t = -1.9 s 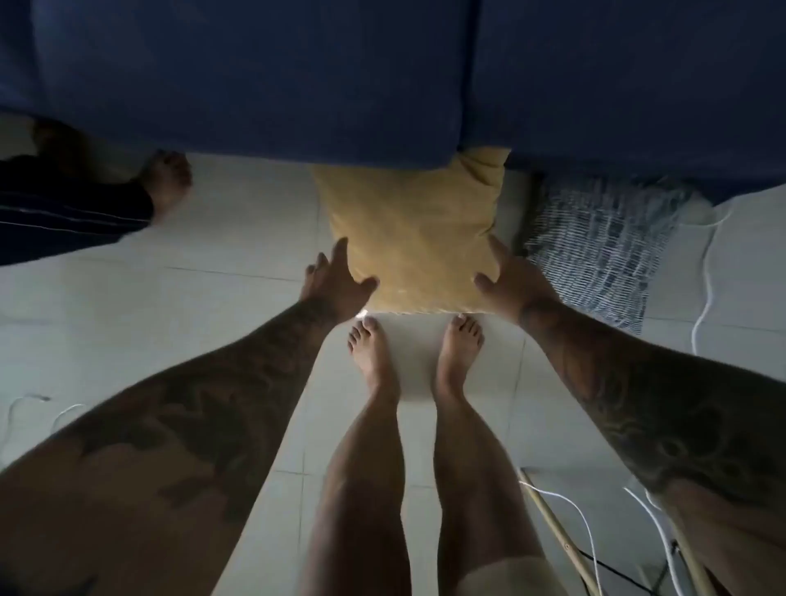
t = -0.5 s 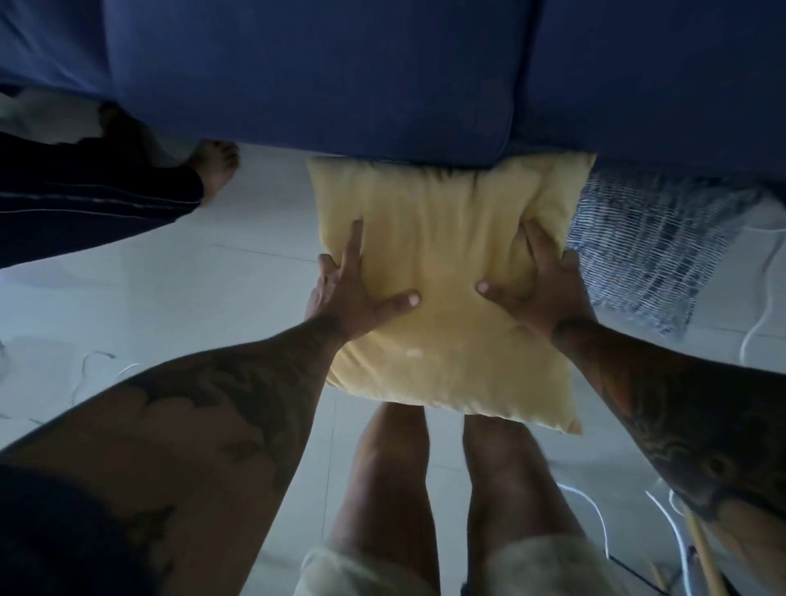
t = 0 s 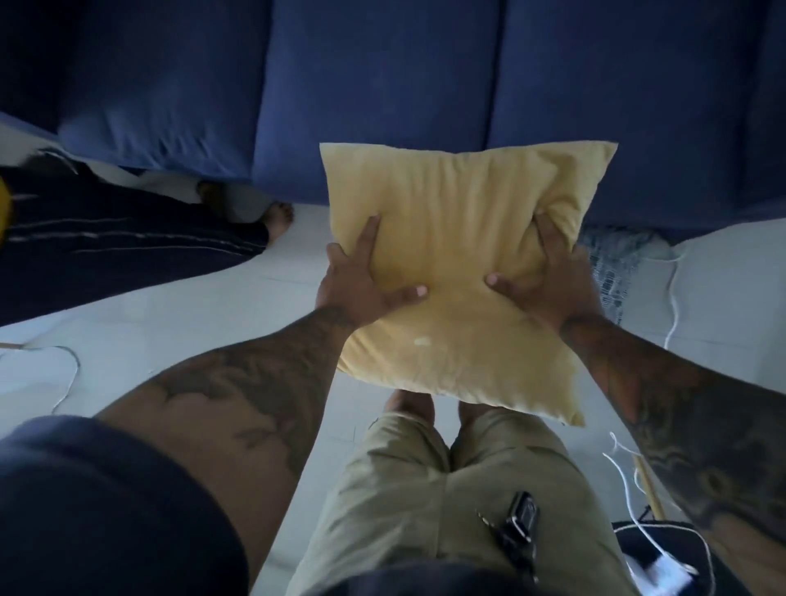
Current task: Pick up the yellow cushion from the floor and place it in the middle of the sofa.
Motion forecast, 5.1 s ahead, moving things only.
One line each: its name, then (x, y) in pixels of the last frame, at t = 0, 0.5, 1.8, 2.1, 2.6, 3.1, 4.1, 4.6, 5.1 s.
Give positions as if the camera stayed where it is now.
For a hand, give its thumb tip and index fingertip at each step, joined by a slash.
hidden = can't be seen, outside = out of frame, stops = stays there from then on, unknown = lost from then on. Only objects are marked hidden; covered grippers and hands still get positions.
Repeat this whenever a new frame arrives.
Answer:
yellow cushion: (459, 276) (435, 261) outside outside outside outside (390, 19) outside outside
left hand: (429, 290)/(375, 215) (386, 282)/(293, 148) outside outside outside (353, 2)/outside outside outside outside
right hand: (484, 278)/(541, 211) (476, 256)/(586, 142) outside outside outside (397, 1)/outside outside outside outside

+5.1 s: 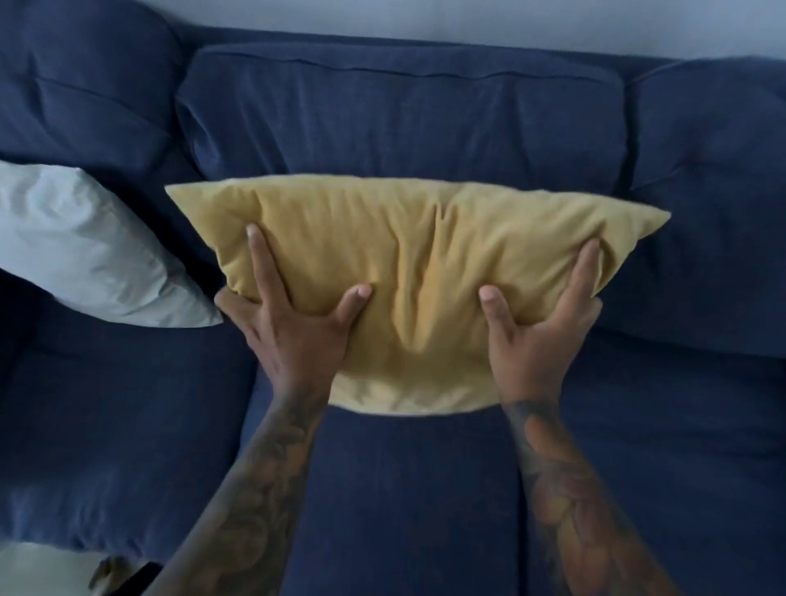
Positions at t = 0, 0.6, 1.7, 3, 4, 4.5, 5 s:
yellow cushion: (418, 301) (415, 273) (417, 269) (402, 275) (404, 301) (406, 405) (390, 396)
left hand: (373, 286)/(246, 230) (372, 245)/(267, 188) (374, 259)/(293, 212) (375, 318)/(303, 270) (369, 363)/(298, 303) (375, 410)/(315, 368) (403, 459)/(344, 407)
right hand: (487, 286)/(589, 252) (471, 267)/(567, 239) (474, 248)/(556, 221) (418, 321)/(503, 283) (428, 371)/(492, 325) (449, 421)/(495, 393) (481, 487)/(518, 450)

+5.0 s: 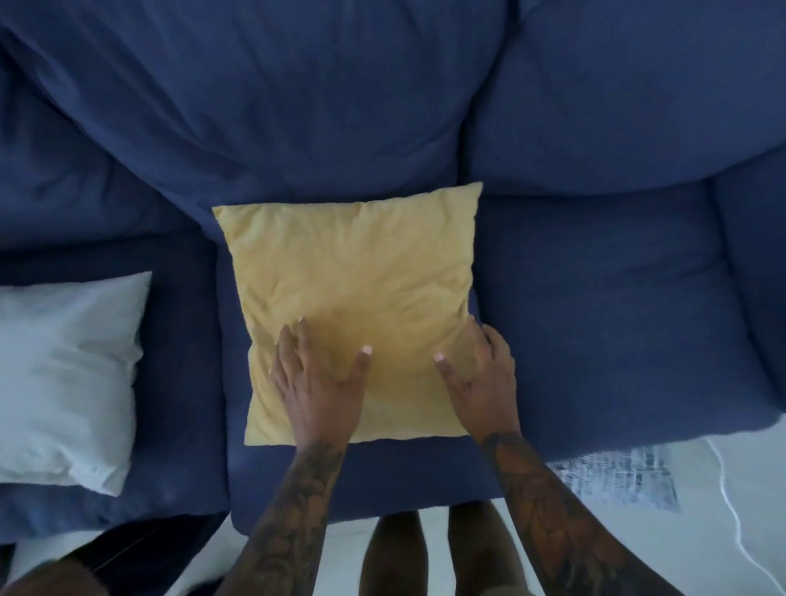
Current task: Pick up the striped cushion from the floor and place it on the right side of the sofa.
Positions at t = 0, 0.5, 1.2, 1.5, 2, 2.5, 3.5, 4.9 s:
striped cushion: (617, 476) (617, 476) (617, 476) (617, 476) (617, 476) (626, 449) (731, 577) outside
left hand: (365, 347)/(299, 319) (484, 461)/(444, 410) (692, 577)/(638, 519) (705, 555)/(657, 501) (680, 504)/(638, 467) (633, 458)/(591, 425) (737, 583)/(666, 531) outside
right hand: (441, 352)/(473, 317) (547, 464)/(568, 431) outside/(770, 554) (783, 566)/(770, 527) (747, 513)/(744, 483) (651, 455)/(659, 430) (764, 588)/(760, 524) outside

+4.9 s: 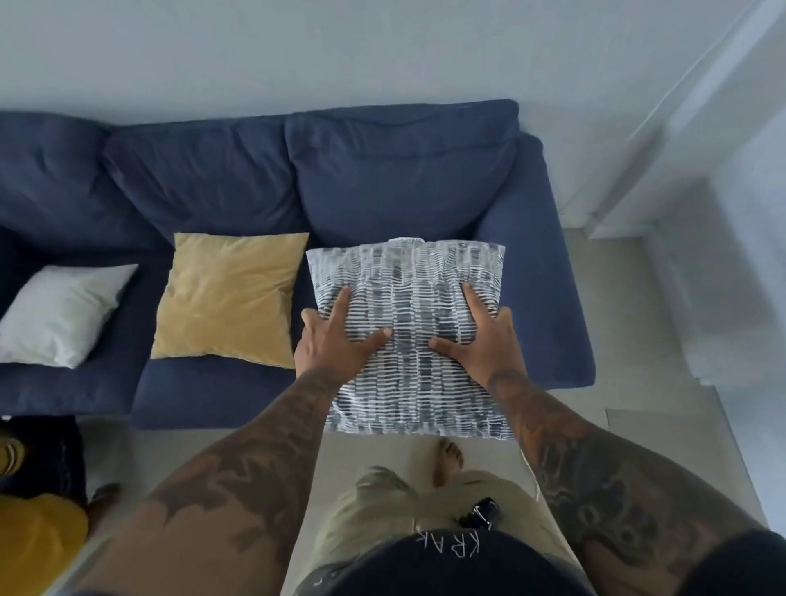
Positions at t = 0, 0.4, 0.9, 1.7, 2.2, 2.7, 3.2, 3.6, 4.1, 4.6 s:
striped cushion: (411, 335) (403, 295) (367, 254) (386, 305) (387, 306) (387, 306) (389, 307) (387, 257) (388, 219) (385, 224)
left hand: (392, 327)/(348, 287) (384, 280)/(339, 245) (350, 238)/(320, 213) (378, 303)/(352, 285) (370, 277)/(350, 265) (381, 277)/(360, 269) (377, 269)/(349, 270) (376, 236)/(345, 224) (375, 210)/(338, 199) (358, 230)/(339, 216)
right hand: (425, 339)/(470, 283) (416, 293)/(460, 241) (377, 251)/(415, 212) (394, 309)/(419, 285) (404, 270)/(417, 265) (394, 282)/(411, 272) (396, 272)/(424, 268) (402, 239)/(432, 229) (401, 208)/(437, 196) (403, 228)/(415, 213)

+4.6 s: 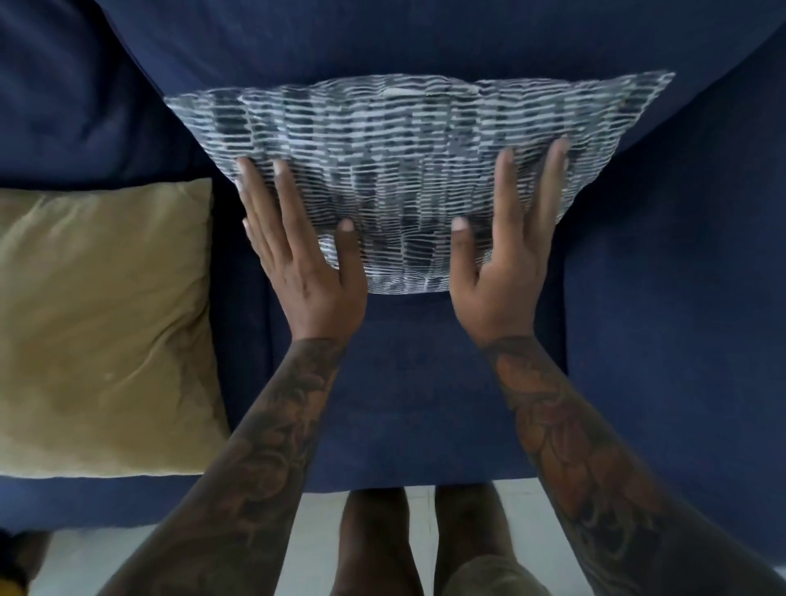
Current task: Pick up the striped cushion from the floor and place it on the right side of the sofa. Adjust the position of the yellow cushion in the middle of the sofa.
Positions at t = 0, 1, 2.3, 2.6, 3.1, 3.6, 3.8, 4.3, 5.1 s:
yellow cushion: (98, 329) (98, 329) (98, 329) (98, 329) (98, 329) (106, 325) (114, 327) outside outside
striped cushion: (411, 184) (417, 176) (427, 223) stops
left hand: (338, 219)/(275, 179) (371, 245)/(332, 189) (348, 360)/(292, 313) (166, 401)/(107, 348) outside outside outside outside outside
right hand: (469, 213)/(509, 167) (445, 249)/(487, 204) (400, 377)/(428, 315) (317, 410)/(356, 348) (36, 354)/(102, 295) (49, 245)/(137, 223) (65, 251)/(152, 234) outside outside

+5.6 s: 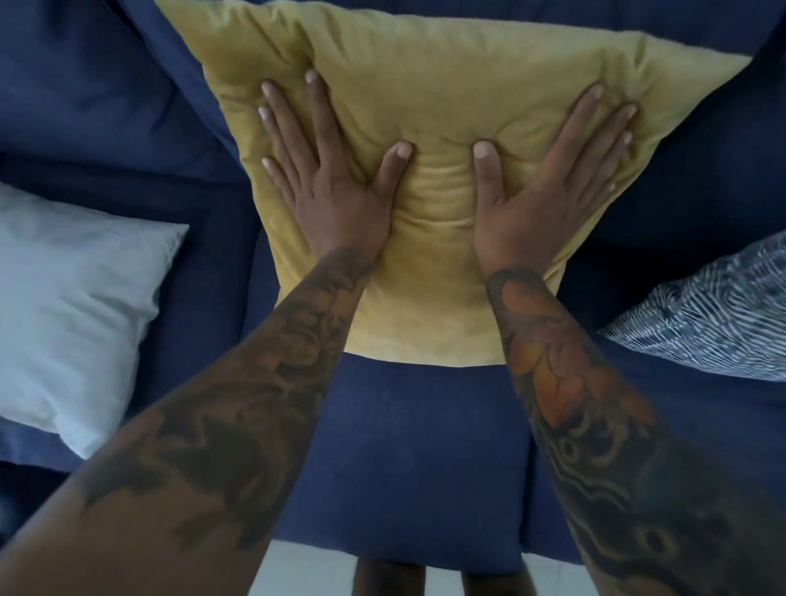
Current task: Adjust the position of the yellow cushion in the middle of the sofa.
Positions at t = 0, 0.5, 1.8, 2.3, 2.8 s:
yellow cushion: (430, 190) (421, 196) (414, 207) (415, 213) (419, 204)
left hand: (407, 138)/(306, 90) (403, 237)/(329, 186) (401, 267)/(330, 202) (397, 307)/(330, 245) (390, 338)/(332, 259)
right hand: (483, 138)/(601, 108) (445, 223)/(532, 180) (431, 267)/(502, 219) (421, 304)/(494, 257) (429, 332)/(496, 265)

